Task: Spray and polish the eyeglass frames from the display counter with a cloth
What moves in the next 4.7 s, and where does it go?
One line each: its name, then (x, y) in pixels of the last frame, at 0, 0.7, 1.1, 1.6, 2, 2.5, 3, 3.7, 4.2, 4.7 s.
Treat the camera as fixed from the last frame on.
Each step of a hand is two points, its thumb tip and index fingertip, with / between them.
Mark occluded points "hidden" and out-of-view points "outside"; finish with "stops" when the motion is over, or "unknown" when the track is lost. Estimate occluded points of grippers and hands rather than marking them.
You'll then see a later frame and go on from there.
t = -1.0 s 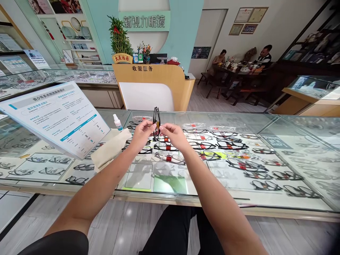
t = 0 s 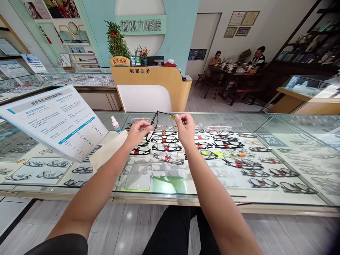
left hand: (154, 126)/(150, 128) (157, 127)/(152, 130) (154, 124)/(150, 127) (156, 128)/(151, 129) (156, 128)/(155, 128) (154, 127)/(153, 126) (153, 131)/(151, 131) (125, 114)/(124, 117) (105, 113)/(108, 115) (123, 125)/(114, 123)
right hand: (176, 114)/(178, 122) (159, 126)/(169, 114) (167, 130)/(167, 113) (153, 133)/(154, 125) (152, 133)/(152, 131) (154, 131)/(152, 131) (152, 134)/(151, 134) (156, 129)/(154, 129) (157, 129)/(155, 129) (158, 127)/(155, 126)

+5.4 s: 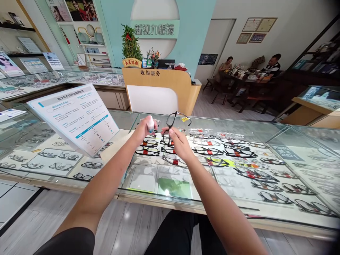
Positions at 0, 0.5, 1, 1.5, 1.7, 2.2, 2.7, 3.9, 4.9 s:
black-framed eyeglasses with yellow tag: (169, 127) (165, 131) (173, 124) (174, 125) (173, 126) (173, 126) (173, 126) (176, 125) (171, 128)
small white spray bottle: (150, 125) (155, 128) (158, 129) (132, 123) (126, 121) stops
beige cleaning cloth: (116, 145) (116, 145) (116, 145) (116, 145) (116, 145) (116, 145) (132, 140) (136, 149) (151, 140)
left hand: (149, 112)/(154, 126) (158, 120)/(157, 130) (161, 124)/(157, 132) unknown
right hand: (169, 129)/(160, 131) (165, 131)/(155, 135) (175, 124)/(163, 126) (175, 126)/(165, 128) (172, 127)/(163, 130) (173, 127)/(164, 129) (173, 127)/(164, 129) (177, 126)/(165, 127) (174, 126)/(160, 130)

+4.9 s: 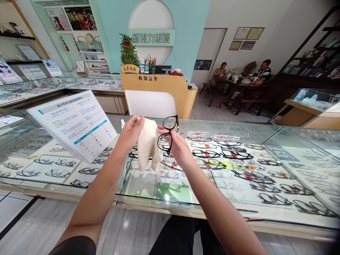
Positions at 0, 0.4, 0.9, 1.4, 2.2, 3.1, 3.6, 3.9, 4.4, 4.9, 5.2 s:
black-framed eyeglasses with yellow tag: (168, 132) (170, 130) (172, 129) (173, 128) (174, 127) (175, 127) (173, 128) (173, 127) (175, 127) (178, 126) (173, 127)
beige cleaning cloth: (148, 145) (156, 147) (160, 152) (162, 151) (164, 148) (164, 150) (164, 152) (166, 151) (169, 151) stops
left hand: (148, 116)/(139, 127) (156, 123)/(147, 133) (165, 136)/(160, 141) (163, 134)/(164, 128) (168, 135)/(165, 129) (174, 137)/(165, 138) (173, 134)/(171, 138) (172, 133)/(171, 141) (174, 136)/(168, 138) (178, 145)/(168, 136) (174, 136)/(169, 140)
right hand: (171, 130)/(158, 134) (170, 130)/(160, 131) (170, 131)/(165, 141) (171, 130)/(162, 135) (173, 129)/(162, 125) (170, 133)/(163, 125) (169, 133)/(161, 128) (170, 133)/(162, 129) (173, 131)/(165, 129) (176, 130)/(168, 128) (172, 132)/(163, 133)

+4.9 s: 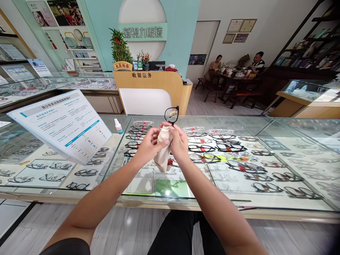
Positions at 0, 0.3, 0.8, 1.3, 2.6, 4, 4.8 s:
black-framed eyeglasses with yellow tag: (171, 123) (166, 124) (164, 126) (167, 125) (164, 127) (168, 125) (169, 124)
left hand: (172, 142)/(162, 133) (167, 133)/(163, 137) (166, 133)/(163, 143) (166, 134)/(168, 140) (171, 139)/(167, 138) (169, 138)/(166, 131) (168, 137)/(165, 133)
right hand: (169, 126)/(161, 125) (165, 129)/(157, 130) (164, 130)/(154, 130) (167, 128)/(158, 129) (161, 131)/(154, 130) (167, 126)/(158, 124) (167, 127)/(162, 124)

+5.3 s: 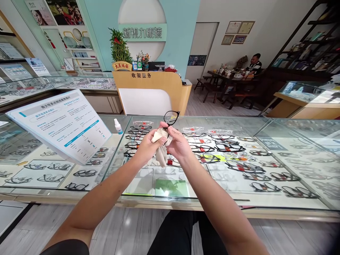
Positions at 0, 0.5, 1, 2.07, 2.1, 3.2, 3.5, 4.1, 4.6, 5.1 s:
black-framed eyeglasses with yellow tag: (169, 125) (168, 125) (166, 126) (165, 126) (165, 126) (159, 133) (158, 134) stops
beige cleaning cloth: (161, 145) (161, 146) (161, 147) (161, 148) (161, 148) (154, 143) stops
left hand: (168, 137)/(165, 133) (169, 137)/(166, 134) (170, 140)/(167, 135) (171, 142)/(167, 135) (171, 142)/(167, 135) (148, 120)/(153, 127) (154, 124)/(155, 130) (160, 133)/(155, 132) (152, 123)/(149, 132) (161, 134)/(154, 131)
right hand: (167, 127)/(162, 124) (166, 127)/(161, 125) (165, 128)/(160, 127) (166, 125)/(161, 129) (166, 126)/(161, 129) (158, 133)/(155, 137) (158, 134)/(155, 140) (158, 134)/(156, 141) (154, 136)/(153, 144) (155, 135)/(154, 143)

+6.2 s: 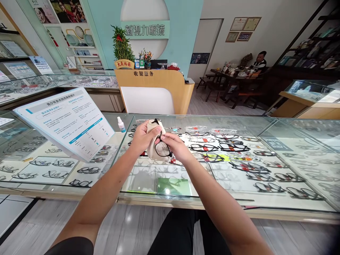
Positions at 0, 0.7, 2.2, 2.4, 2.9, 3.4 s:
beige cleaning cloth: (157, 141) (160, 141) (153, 137) (153, 137) (153, 135) (151, 135)
left hand: (164, 127)/(157, 130) (165, 131)/(160, 126) (157, 122)/(154, 126) (159, 123)/(155, 128) (157, 122)/(154, 127) (155, 121)/(153, 126)
right hand: (159, 136)/(156, 144) (162, 132)/(158, 139) (162, 132)/(163, 136) (160, 134)/(169, 137) (164, 133)/(170, 132) (162, 133)/(159, 133)

